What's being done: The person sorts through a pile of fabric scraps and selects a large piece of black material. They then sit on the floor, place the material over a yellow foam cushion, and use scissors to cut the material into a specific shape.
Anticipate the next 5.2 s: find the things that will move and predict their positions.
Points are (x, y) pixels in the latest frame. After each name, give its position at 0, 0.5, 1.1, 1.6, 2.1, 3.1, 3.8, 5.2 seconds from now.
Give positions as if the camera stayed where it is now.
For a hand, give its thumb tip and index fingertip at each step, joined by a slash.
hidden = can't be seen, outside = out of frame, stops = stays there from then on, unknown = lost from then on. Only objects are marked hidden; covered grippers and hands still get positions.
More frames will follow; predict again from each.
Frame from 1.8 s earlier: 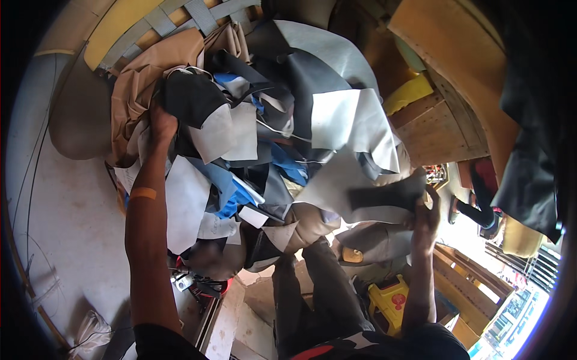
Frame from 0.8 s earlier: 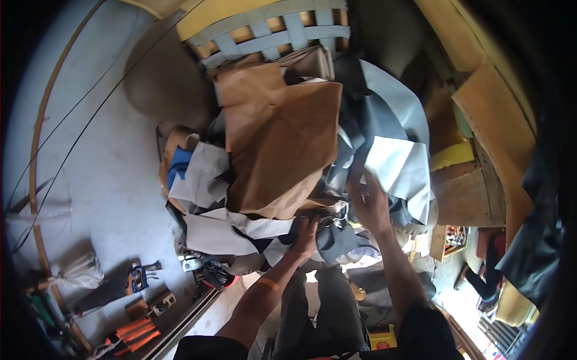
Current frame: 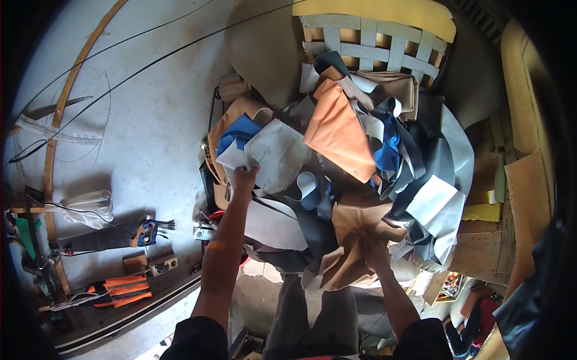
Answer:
pile of mixed fabric scraps: (334, 184) (334, 184) (334, 184) (334, 184) (294, 197) (324, 188) (347, 198) (338, 214)
brown leather sheet: (359, 238) (339, 270) (339, 270) (339, 270) (339, 270) hidden hidden hidden
black vinyl with printed grey backing: (275, 155) (371, 248) (396, 264) (403, 253) (380, 246) (400, 232) (433, 237) (421, 225)
blue vinyl with white backing: (237, 139) (355, 187) (355, 187) (355, 187) (355, 187) hidden hidden hidden
left hand: (255, 166)/(245, 165) (367, 294)/(379, 285) (341, 237)/(344, 223) (366, 244)/(359, 223) (275, 217)/(272, 209) (265, 156)/(259, 155) (330, 211)/(328, 212) (372, 245)/(378, 239)
right hand: (366, 250)/(367, 239) (388, 257)/(400, 239) (419, 279)/(413, 265) (435, 271)/(441, 258) (380, 273)/(382, 261) (421, 258)/(437, 243) (433, 263)/(439, 254) (384, 265)/(399, 245)

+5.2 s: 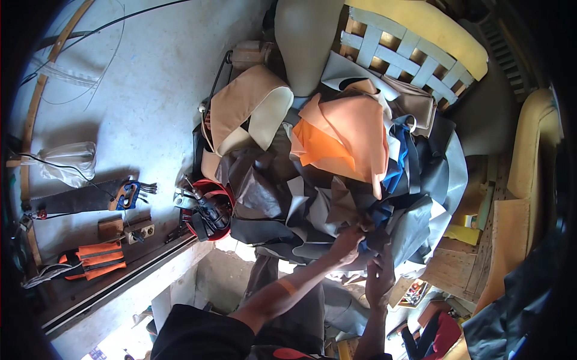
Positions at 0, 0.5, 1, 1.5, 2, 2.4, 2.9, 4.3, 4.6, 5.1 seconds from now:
orange fabric piece: (343, 137) (343, 137) (343, 137) (343, 137) (343, 137) (343, 137) (465, 181) (467, 248) stops
black vinyl with printed grey backing: (408, 229) (408, 229) (408, 229) (408, 229) (408, 229) (408, 229) (408, 229) (408, 229) (408, 229) (395, 142)
folded taupe leather sheet: (413, 103) (413, 103) (419, 176) (402, 178) (414, 201) (413, 178) stops
long grey-backed black strip: hidden hidden hidden hidden (377, 199) (423, 295) (390, 305) (160, 242) (154, 233) (133, 251)
left hand: (358, 241)/(364, 237) (349, 109)/(340, 82) (416, 257)/(419, 253) (276, 157)/(279, 158) (371, 209)/(374, 201) (402, 315)/(430, 311) (354, 345)/(377, 334) (67, 275)/(71, 254) (73, 260)/(77, 243) (51, 285)/(53, 268)
right hand: (371, 262)/(387, 246) (363, 273)/(372, 259) (420, 261)/(431, 250) (389, 213)/(401, 208) (401, 261)/(403, 259) (448, 247)/(448, 228) (475, 216)/(477, 208) (423, 179)/(445, 170) (430, 214)/(439, 198) (407, 139)/(411, 143)

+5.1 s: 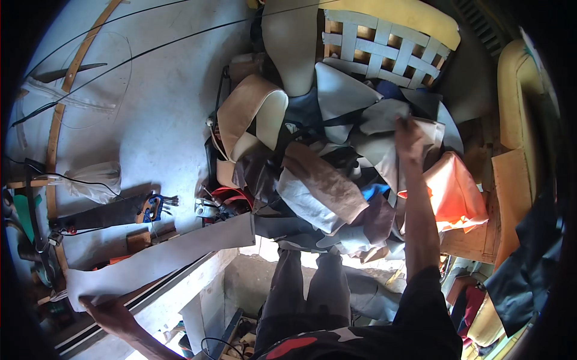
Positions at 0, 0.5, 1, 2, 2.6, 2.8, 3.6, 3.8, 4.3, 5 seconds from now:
pile of mixed fabric scraps: (334, 175) (334, 175) (334, 175) (334, 175) (334, 175) (326, 160) (346, 160) (328, 176) (335, 188) (356, 205)
black vinyl with printed grey backing: (386, 121) (495, 165) (447, 203) (430, 190) stops
long grey-backed black strip: (162, 259) (213, 171) hidden hidden hidden hidden hidden hidden hidden hidden
triangular grey and black vinyl piece: (341, 92) (341, 92) (337, 90) (280, 204) (283, 218) (324, 280) hidden hidden hidden hidden
tan leather band with cream backing: (251, 112) (251, 112) (251, 112) (251, 112) (251, 112) (251, 112) (251, 112) (228, 153) (232, 177) (232, 177)
left hand: (82, 300)/(84, 284) (205, 182)/(194, 166) (367, 98)/(375, 81) (268, 233)/(254, 220) (246, 208)/(241, 202) (269, 180)/(266, 170) (318, 188)/(321, 180) (302, 223)/(306, 207) (326, 224)/(328, 212) (321, 229)/(327, 229)

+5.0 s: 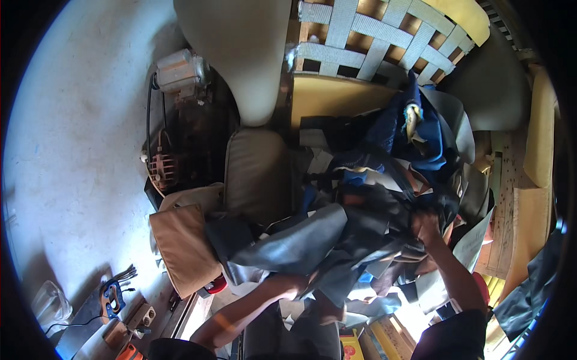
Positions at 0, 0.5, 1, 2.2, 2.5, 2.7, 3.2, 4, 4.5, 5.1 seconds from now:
pile of mixed fabric scraps: (347, 238) (349, 215) (358, 223) (355, 231) (352, 233) (352, 230) (354, 226) (347, 243) (346, 236) (345, 232)
dark blue quilted fabric: (401, 126) (401, 126) (420, 153) (413, 165) (402, 157) stops
left hand: (312, 281)/(317, 275) (314, 124)/(305, 124) (371, 218)/(379, 215) (355, 233)/(354, 221) (355, 235)/(354, 222) (356, 236)/(354, 223) (357, 238)/(354, 223) (373, 301)/(383, 273) (361, 247)/(353, 226) (364, 247)/(357, 226)
right hand: (412, 220)/(412, 219) (406, 224)/(405, 217) (405, 229)/(405, 215) (385, 180)/(382, 169) (360, 164)/(355, 157) (370, 150)/(366, 145) (394, 127)/(393, 127) (363, 239)/(347, 237) (350, 170)/(350, 163) (370, 133)/(372, 133)

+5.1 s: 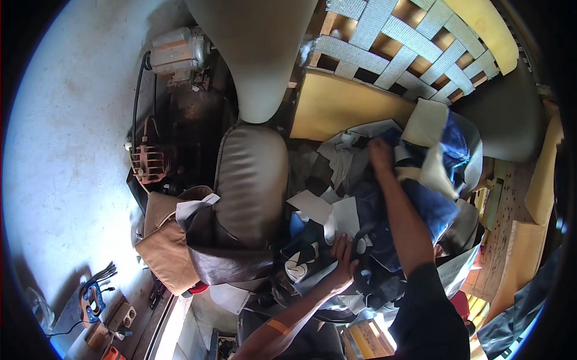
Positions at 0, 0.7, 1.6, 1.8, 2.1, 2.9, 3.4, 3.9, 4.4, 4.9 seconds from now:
pile of mixed fabric scraps: (338, 243) (339, 246) (337, 247) (337, 246) (340, 241) (475, 315) stops
orange fabric piece: hidden hidden hidden hidden (483, 271) (483, 271) (465, 254) (483, 289) (541, 243) (541, 243)
black vinyl with printed grey backing: (455, 270) (455, 270) (455, 270) (455, 270) (455, 270) (455, 270) (455, 270) (397, 304) (353, 319) hidden
folded taupe leather sheet: hidden hidden hidden (458, 228) (458, 228) (458, 228) (458, 228) (452, 237) (447, 245) (445, 260)
crumpled blue-grey sheet: hidden (290, 94) (305, 121) (305, 121) (305, 121) (305, 121) (305, 121) (305, 121) hidden hidden
black textured vinyl piece with grey backing: hidden hidden (436, 121) (466, 118) (512, 133) (410, 326) (229, 290) (141, 351) (169, 353) outside
large black and grey vinyl sheet: hidden hidden hidden hidden hidden (469, 179) (469, 179) (469, 179) (469, 179) (366, 158)
left hand: (358, 261)/(353, 240) (356, 259)/(351, 239) (352, 260)/(350, 240) (351, 259)/(351, 240) (349, 257)/(350, 239) (398, 332)/(395, 310) (195, 350)/(181, 346) unknown
right hand: (375, 142)/(377, 142) (372, 130)/(365, 117) (465, 121)/(454, 116) (519, 96)/(508, 90) unknown

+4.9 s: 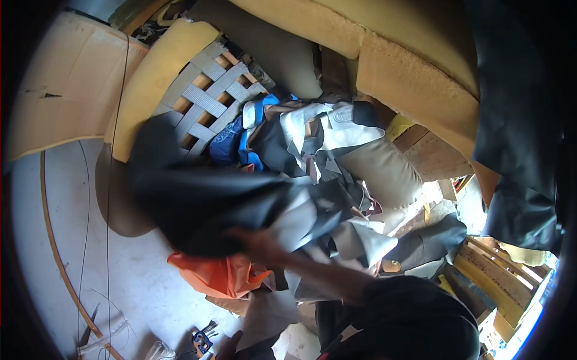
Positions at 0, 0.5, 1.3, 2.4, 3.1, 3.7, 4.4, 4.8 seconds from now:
pile of mixed fabric scraps: (311, 166) (311, 166) (281, 206) (253, 233) (267, 240) (242, 163) (249, 201) (248, 207)
folded taupe leather sheet: (339, 199) (340, 217) (340, 217) (340, 217) (348, 226) (158, 188) hidden hidden
large black and grey vinyl sheet: (221, 202) (189, 249) (173, 258) (183, 274) stops
left hand: (237, 346)/(234, 334) (232, 275)/(228, 271) (255, 272)/(252, 265) (274, 281)/(271, 277) (275, 277)/(273, 274) (276, 311)/(272, 301) (297, 340)/(297, 332) (300, 343)/(297, 335)
right hand: (239, 254)/(227, 236) (258, 242)/(247, 241) (236, 254)/(224, 237) (244, 284)/(232, 272) (370, 242)/(380, 226) (220, 213)/(229, 196) (239, 273)/(233, 264) (287, 199)/(289, 186)

